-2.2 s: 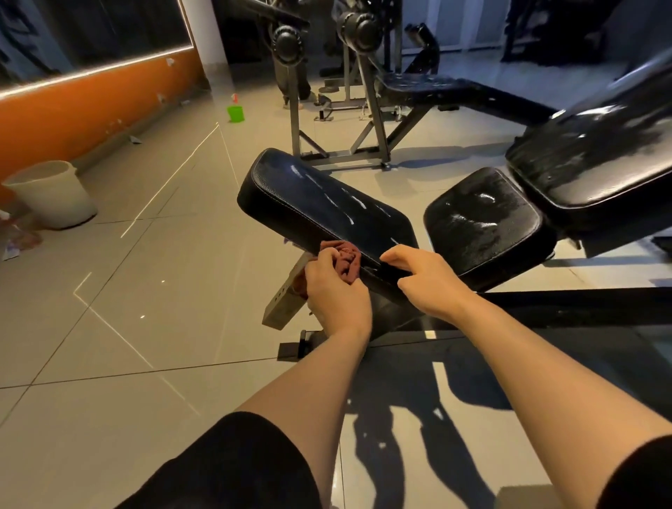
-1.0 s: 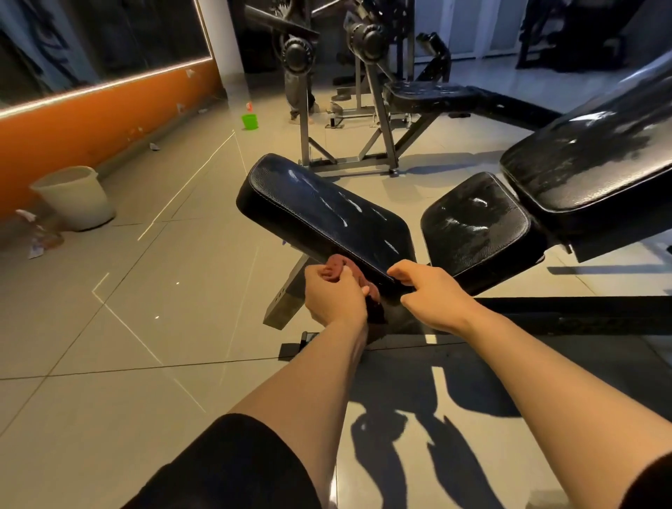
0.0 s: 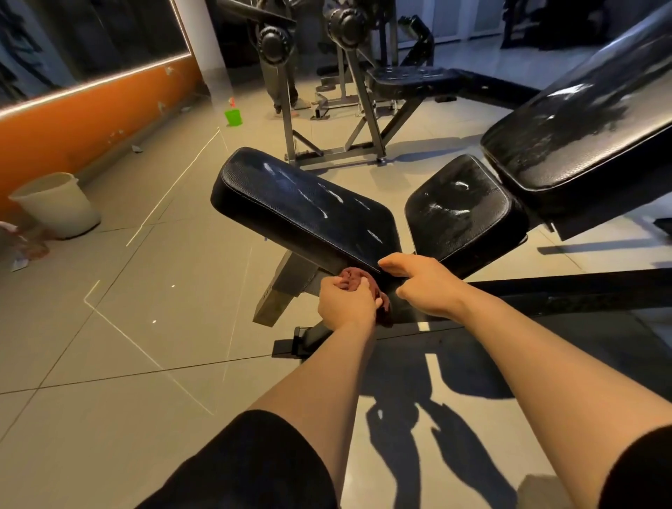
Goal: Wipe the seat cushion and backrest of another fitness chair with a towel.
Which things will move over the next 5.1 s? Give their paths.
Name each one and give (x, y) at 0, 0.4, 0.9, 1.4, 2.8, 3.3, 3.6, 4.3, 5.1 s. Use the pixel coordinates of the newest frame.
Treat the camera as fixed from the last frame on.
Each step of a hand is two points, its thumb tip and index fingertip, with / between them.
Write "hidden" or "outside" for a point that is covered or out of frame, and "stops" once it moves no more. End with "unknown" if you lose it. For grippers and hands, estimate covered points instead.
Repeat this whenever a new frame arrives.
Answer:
reddish-brown towel: (359, 280) (324, 255) (333, 263) (347, 277) (324, 259) (332, 256) (342, 261) (353, 281) (306, 235)
left hand: (360, 280)/(353, 283) (315, 249)/(310, 255) (323, 259)/(319, 257) (339, 268)/(332, 273) (328, 261)/(323, 259) (336, 253)/(328, 253) (333, 251)/(329, 254) (332, 262)/(342, 252) (287, 289)/(271, 234)
right hand: (407, 289)/(378, 258) (405, 291)/(377, 258) (403, 293)/(375, 259) (402, 292)/(374, 259) (398, 290)/(374, 257) (397, 292)/(373, 258) (393, 294)/(370, 261) (360, 283)/(348, 237) (313, 254)/(295, 237)

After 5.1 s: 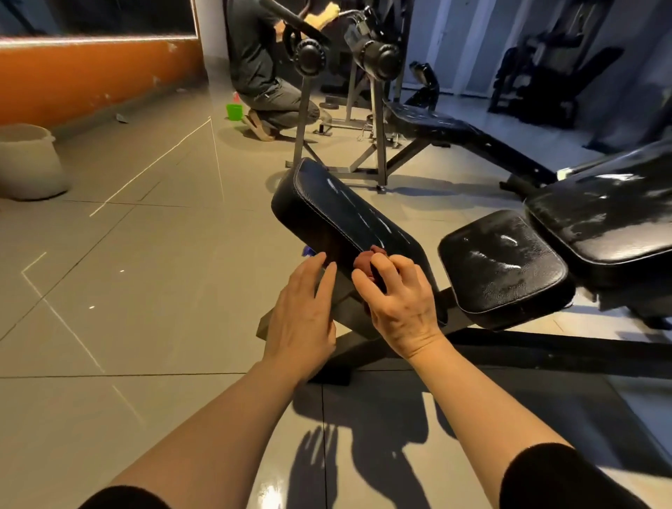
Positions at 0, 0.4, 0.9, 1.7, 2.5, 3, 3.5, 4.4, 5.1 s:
reddish-brown towel: (369, 263) (418, 306) (384, 292) (413, 325) (394, 299) (404, 295) (408, 301) stops
left hand: (334, 315)/(331, 255) (353, 335)/(354, 266) (349, 345)/(351, 278) (354, 364)/(364, 297) (341, 339)/(343, 280) (368, 353)/(376, 285) (370, 357)/(380, 292) (375, 344)/(372, 282) (377, 344)/(376, 277)
right hand: (369, 283)/(359, 263) (419, 323)/(410, 310) (392, 324)/(383, 284) (428, 342)/(422, 309) (397, 314)/(403, 276) (403, 298)/(407, 278) (406, 304)/(408, 283) (419, 287)/(409, 273) (413, 312)/(409, 275)

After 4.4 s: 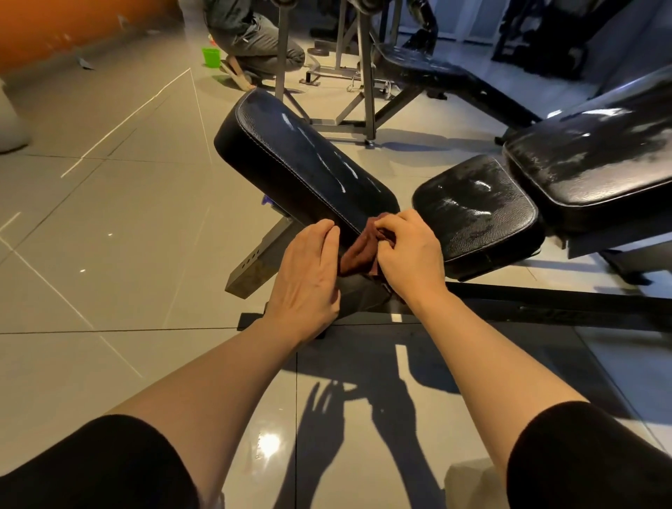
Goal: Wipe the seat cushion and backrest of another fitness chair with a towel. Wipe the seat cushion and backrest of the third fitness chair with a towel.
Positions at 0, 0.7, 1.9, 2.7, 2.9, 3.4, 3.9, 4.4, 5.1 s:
reddish-brown towel: (364, 250) (364, 248) (366, 241) (370, 255) (323, 214) (317, 172) (222, 124) (243, 118) (236, 117)
left hand: (333, 293)/(330, 229) (336, 292)/(333, 222) (335, 295)/(332, 222) (320, 291)/(314, 226) (301, 277)/(286, 210) (263, 192)/(237, 118) (201, 141)/(197, 91) (198, 133)/(225, 87) (202, 121)/(234, 87)
right hand: (380, 234)/(372, 219) (374, 260)/(371, 222) (363, 235)/(369, 203) (376, 283)/(379, 238) (326, 244)/(328, 192) (326, 224)/(319, 143) (222, 165)/(198, 109) (217, 158)/(222, 113) (217, 137)/(231, 94)

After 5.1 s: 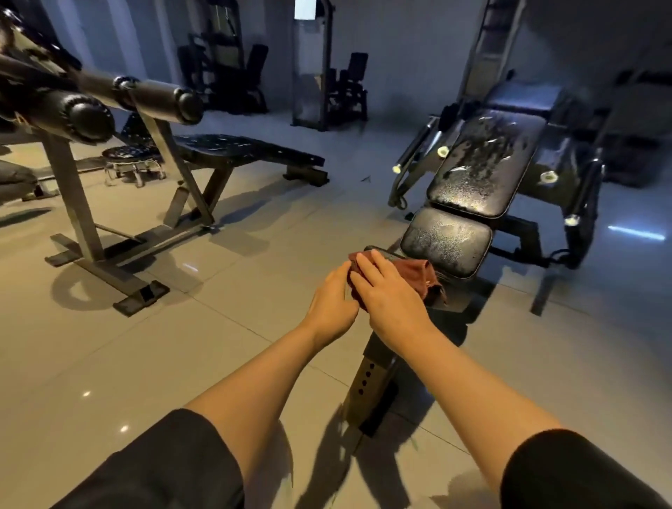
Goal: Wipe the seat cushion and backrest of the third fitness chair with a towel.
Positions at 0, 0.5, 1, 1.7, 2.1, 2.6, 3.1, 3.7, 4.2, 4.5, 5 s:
reddish-brown towel: (407, 276) (406, 279) (390, 272) (375, 267) (376, 272) (409, 282) (400, 258) (415, 284) (394, 278) (421, 289) (396, 286)
left hand: (358, 298)/(358, 257) (350, 290)/(361, 247) (351, 291)/(363, 251) (347, 292)/(360, 260) (347, 301)/(364, 255) (350, 306)/(362, 253) (348, 306)/(364, 253) (349, 309)/(363, 253) (354, 311)/(365, 256) (350, 308)/(364, 255) (348, 309)/(365, 256)
right hand: (375, 301)/(358, 263) (370, 309)/(370, 264) (364, 281)/(370, 249) (366, 298)/(370, 255) (362, 307)/(371, 258) (409, 290)/(422, 275) (388, 289)/(388, 261) (409, 294)/(412, 277) (387, 295)/(383, 284) (415, 295)/(417, 283) (395, 288)/(402, 266)

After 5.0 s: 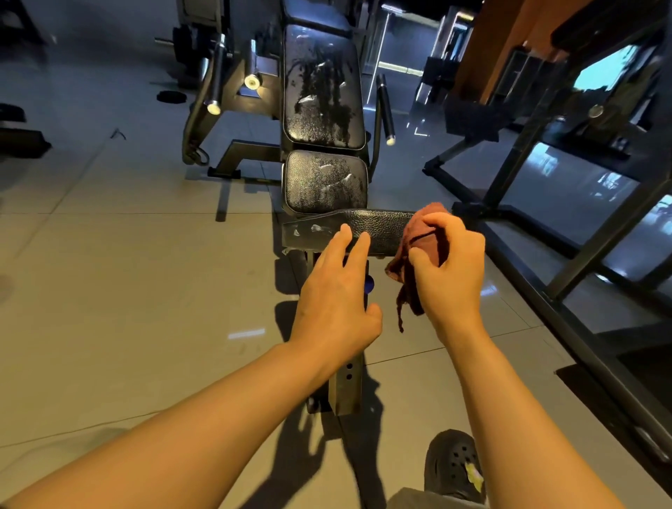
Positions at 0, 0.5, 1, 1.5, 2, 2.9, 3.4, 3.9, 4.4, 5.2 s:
reddish-brown towel: (420, 241) (422, 238) (401, 223) (376, 220) (358, 218) (328, 236) (326, 221) (309, 225) (303, 219) (295, 228)
left hand: (375, 297)/(366, 222) (368, 299)/(360, 223) (329, 285)/(330, 219) (310, 257)/(326, 207) (270, 256)/(305, 209) (273, 245)/(310, 206) (268, 242)/(303, 208) (270, 243)/(303, 217) (271, 246)/(304, 217) (265, 252)/(301, 218)
right hand: (417, 245)/(420, 216) (426, 237)/(424, 215) (400, 235)/(398, 208) (352, 245)/(364, 214) (320, 239)/(337, 220) (297, 254)/(319, 226) (314, 234)/(325, 218) (307, 231)/(314, 219) (292, 232)/(298, 218) (296, 232)/(303, 219)

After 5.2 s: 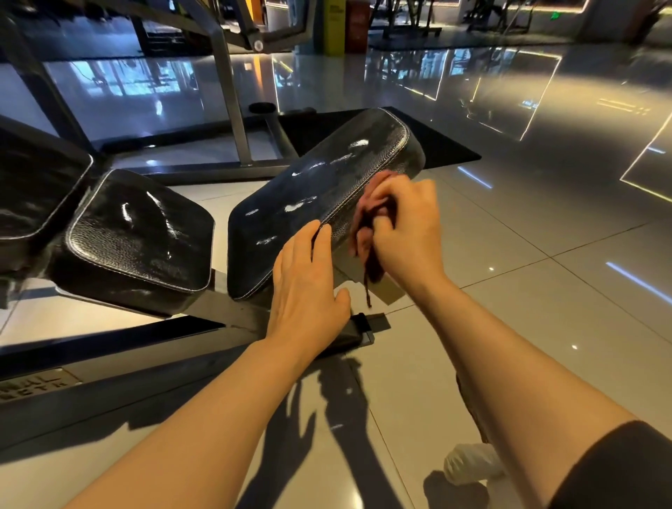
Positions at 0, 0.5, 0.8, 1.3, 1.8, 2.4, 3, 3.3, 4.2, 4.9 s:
reddish-brown towel: (371, 213) (348, 226) (389, 197) (347, 243) (377, 245) (388, 267) (385, 188) (377, 244) (356, 238) (343, 227)
left hand: (347, 286)/(326, 221) (351, 283)/(332, 217) (348, 284)/(328, 216) (352, 271)/(334, 207) (366, 270)/(364, 214) (364, 229)/(366, 203) (361, 236)/(349, 191) (346, 249)/(340, 198) (330, 260)/(322, 208) (311, 275)/(301, 219)
right hand: (382, 210)/(372, 195) (348, 247)/(336, 230) (390, 193)/(392, 174) (361, 238)/(340, 199) (381, 212)/(368, 205) (388, 221)/(390, 219) (393, 151)/(397, 154) (368, 208)/(361, 199) (351, 217)/(340, 210) (336, 203)/(342, 191)

